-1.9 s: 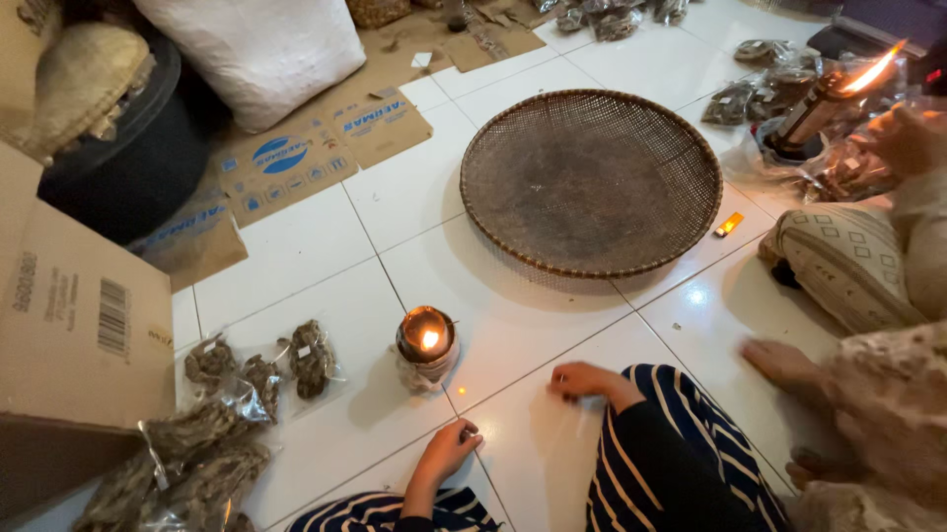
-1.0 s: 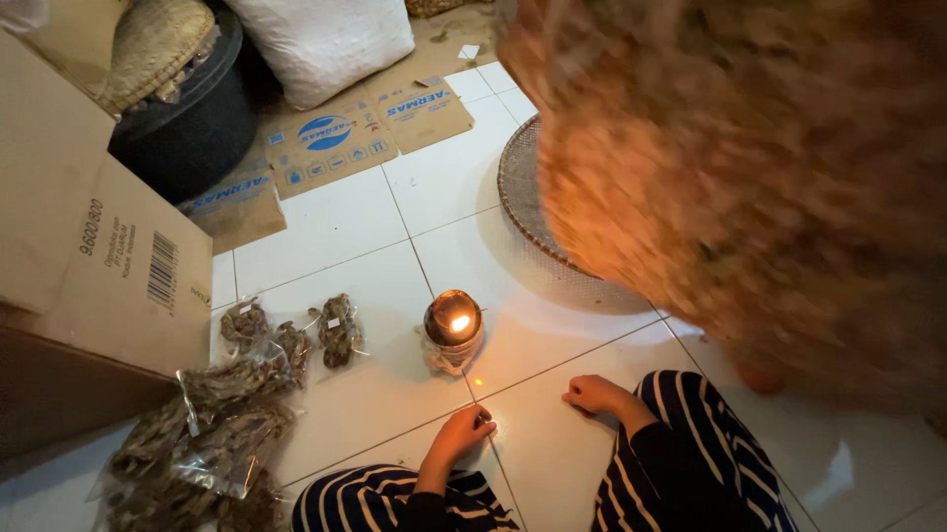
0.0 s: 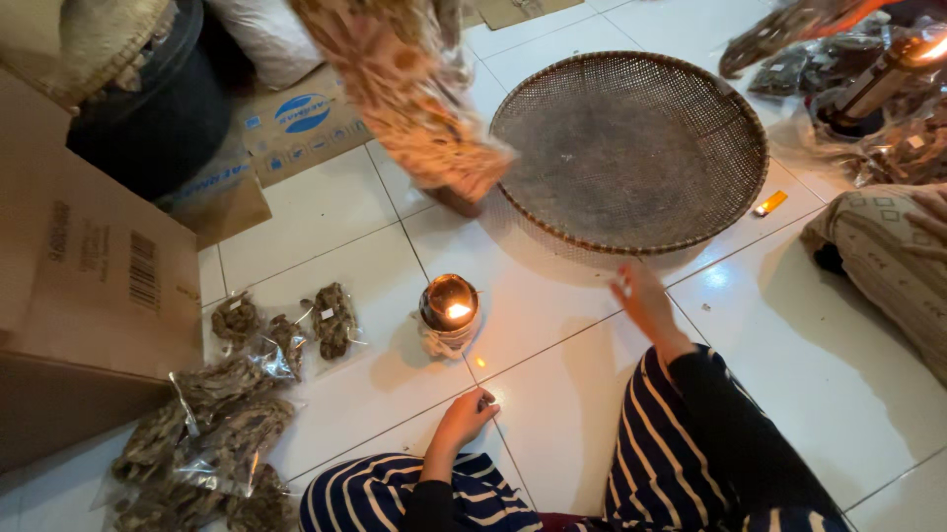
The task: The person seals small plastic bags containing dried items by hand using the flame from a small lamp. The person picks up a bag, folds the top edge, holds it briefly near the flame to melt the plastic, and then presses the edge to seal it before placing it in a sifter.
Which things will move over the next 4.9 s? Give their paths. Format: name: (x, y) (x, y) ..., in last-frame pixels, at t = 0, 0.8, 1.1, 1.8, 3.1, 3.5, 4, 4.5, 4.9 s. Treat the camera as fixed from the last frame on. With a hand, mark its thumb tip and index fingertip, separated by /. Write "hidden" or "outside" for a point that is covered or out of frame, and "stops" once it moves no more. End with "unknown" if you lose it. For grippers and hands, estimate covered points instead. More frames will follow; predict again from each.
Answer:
small clear plastic bag of dried items: hidden (706, 183) (689, 236) (612, 241) (572, 354) (550, 414) (515, 418) (511, 441) (502, 427)
round woven bamboo sifter: (629, 154) (608, 182) (622, 182) stops
left hand: (498, 409)/(490, 402) (500, 405)/(492, 399) (501, 406)/(493, 399) (498, 405)/(490, 399) (541, 415)/(492, 352) (580, 433)/(522, 360) (545, 439)/(505, 384) (529, 451)/(501, 399) (513, 435)/(488, 390)
right hand: (609, 285)/(622, 276) (559, 281)/(561, 259) (645, 278)/(648, 241) (651, 266)/(661, 259) (606, 324)/(604, 312) (574, 365)/(577, 353) (536, 412)/(537, 377) (529, 421)/(522, 396) (525, 419)/(510, 394)

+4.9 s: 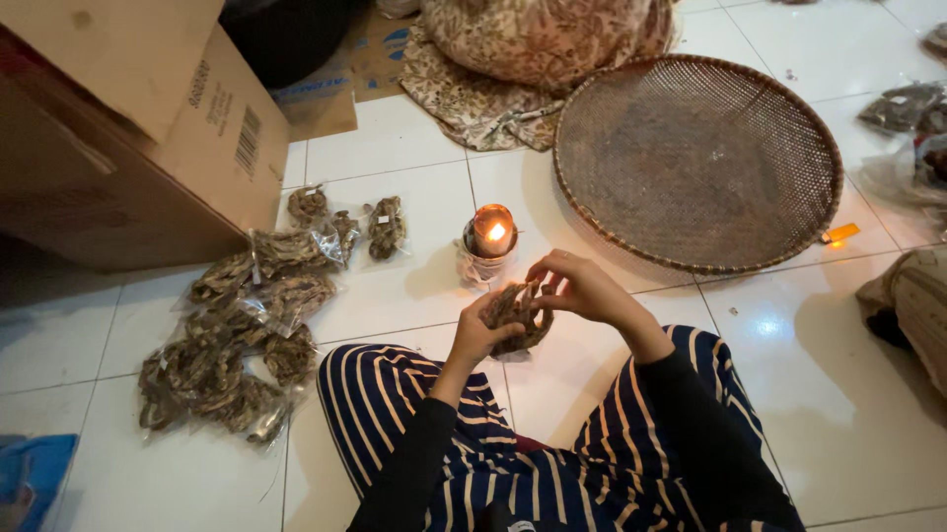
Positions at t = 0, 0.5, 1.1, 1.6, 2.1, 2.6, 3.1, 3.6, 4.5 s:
small clear plastic bag of dried items: (516, 315) (509, 318) (513, 317) (509, 312) (516, 321) (510, 315) (515, 316) (513, 324) (519, 334)
left hand: (523, 329)/(512, 291) (521, 327)/(511, 305) (526, 344)/(518, 294) (521, 322)/(518, 298) (520, 320)/(519, 300) (511, 311)/(512, 299) (509, 306)/(511, 299) (497, 297)/(501, 290) (497, 296)/(499, 296)
right hand: (538, 305)/(532, 281) (530, 318)/(525, 308) (533, 325)/(523, 298) (531, 321)/(516, 296) (531, 327)/(511, 310) (530, 313)/(529, 300) (536, 308)/(525, 297) (544, 293)/(533, 294) (550, 294)/(542, 300)

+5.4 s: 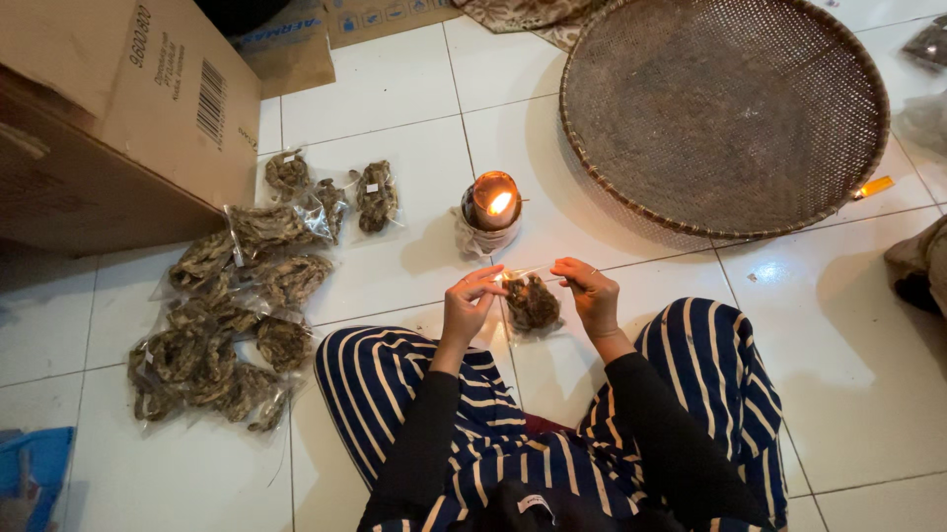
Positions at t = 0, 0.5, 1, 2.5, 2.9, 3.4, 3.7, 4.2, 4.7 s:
small clear plastic bag of dried items: (531, 303) (532, 296) (526, 280) (520, 286) (521, 282) (518, 267) (514, 265) (515, 268) (508, 269)
left hand: (495, 288)/(505, 289) (523, 266)/(520, 258) (517, 257)/(513, 252) (509, 238)/(509, 237) (505, 230)/(503, 232) (504, 224)/(500, 227) (501, 222)/(497, 225) (499, 228)/(498, 228) (494, 228)/(491, 230)
right hand: (564, 273)/(557, 266) (563, 268)/(556, 260) (540, 256)/(537, 241) (520, 241)/(522, 236) (526, 233)/(524, 238) (524, 221)/(519, 222) stops

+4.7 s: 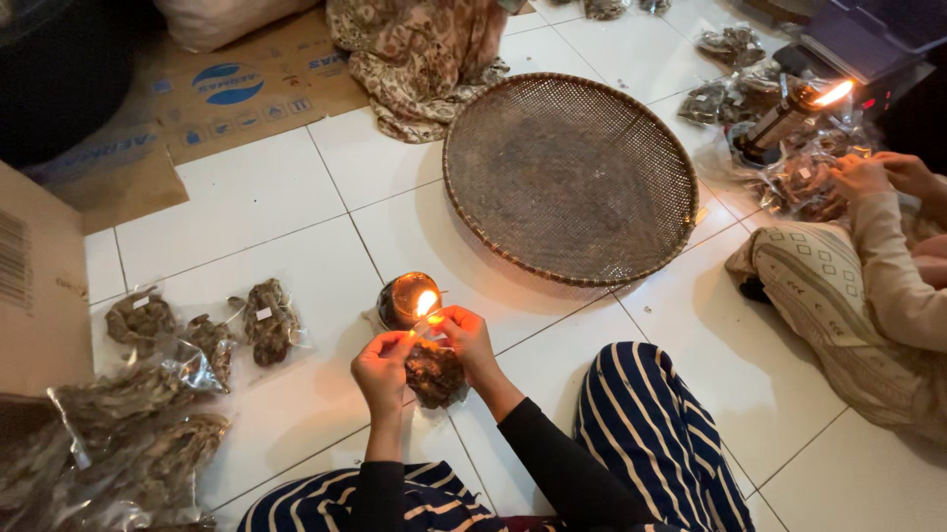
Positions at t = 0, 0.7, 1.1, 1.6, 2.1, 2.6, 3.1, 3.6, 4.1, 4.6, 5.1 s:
small clear plastic bag of dried items: (434, 372) (430, 374) (425, 375) (422, 375) (431, 363) (442, 354) (445, 351) (442, 353) (445, 348) stops
right hand: (438, 321)/(432, 320) (437, 323)/(430, 323) (433, 328)/(426, 325) (434, 326)/(428, 325) (445, 314)/(440, 315) (459, 307)/(455, 307) (462, 306)/(461, 304) (457, 306)/(456, 306) (465, 303)/(465, 303) (472, 302)/(471, 301) (473, 302)/(472, 301)

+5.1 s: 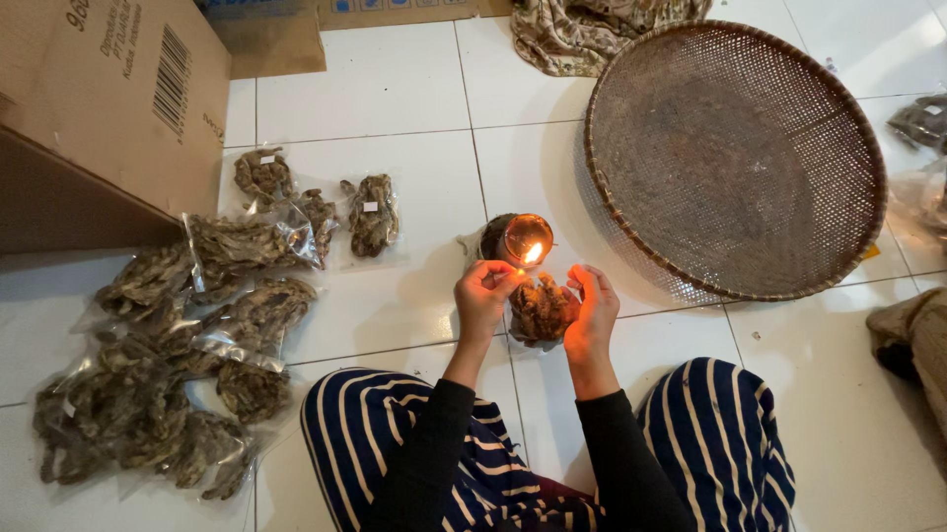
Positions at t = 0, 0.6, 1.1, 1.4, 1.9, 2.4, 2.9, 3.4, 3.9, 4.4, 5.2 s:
left hand: (517, 274)/(510, 274) (520, 273)/(510, 274) (519, 275)/(511, 275) (512, 272)/(502, 276) (516, 274)/(509, 275) (520, 272)/(513, 272) (522, 273)/(516, 272) (523, 279)/(519, 276) (543, 297)/(538, 291) (535, 294)/(528, 292) (548, 299)/(546, 296)
right hand: (582, 270)/(581, 269) (586, 270)/(585, 270) (588, 272)/(587, 271) (584, 271)/(582, 269) (588, 274)/(585, 274) (593, 281)/(589, 283) (590, 286)/(588, 290) (590, 291)/(588, 298) (549, 289)/(557, 272) (562, 300)/(567, 286) (566, 305)/(569, 280)

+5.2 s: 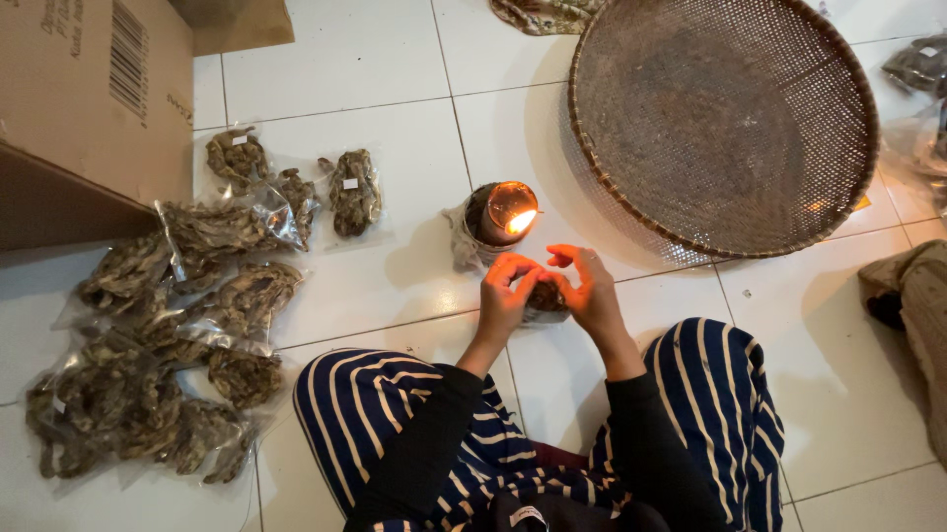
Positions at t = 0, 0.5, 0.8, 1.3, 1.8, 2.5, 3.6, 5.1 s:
small clear plastic bag of dried items: (545, 296) (544, 305) (547, 315) (542, 324) (543, 327) (548, 330) (383, 295) (277, 310)
left hand: (537, 271)/(535, 268) (530, 273)/(527, 274) (536, 280)/(530, 282) (535, 284)/(530, 285) (537, 287)/(532, 287) (538, 295)/(536, 288) (397, 319)/(372, 298) (344, 285)/(332, 272)
right hand: (555, 276)/(556, 251) (572, 282)/(582, 254) (612, 287)/(631, 255) (609, 295)/(596, 292) (588, 311)/(573, 305) (587, 314)/(573, 307) (564, 359)/(560, 355) (548, 349)/(550, 349)

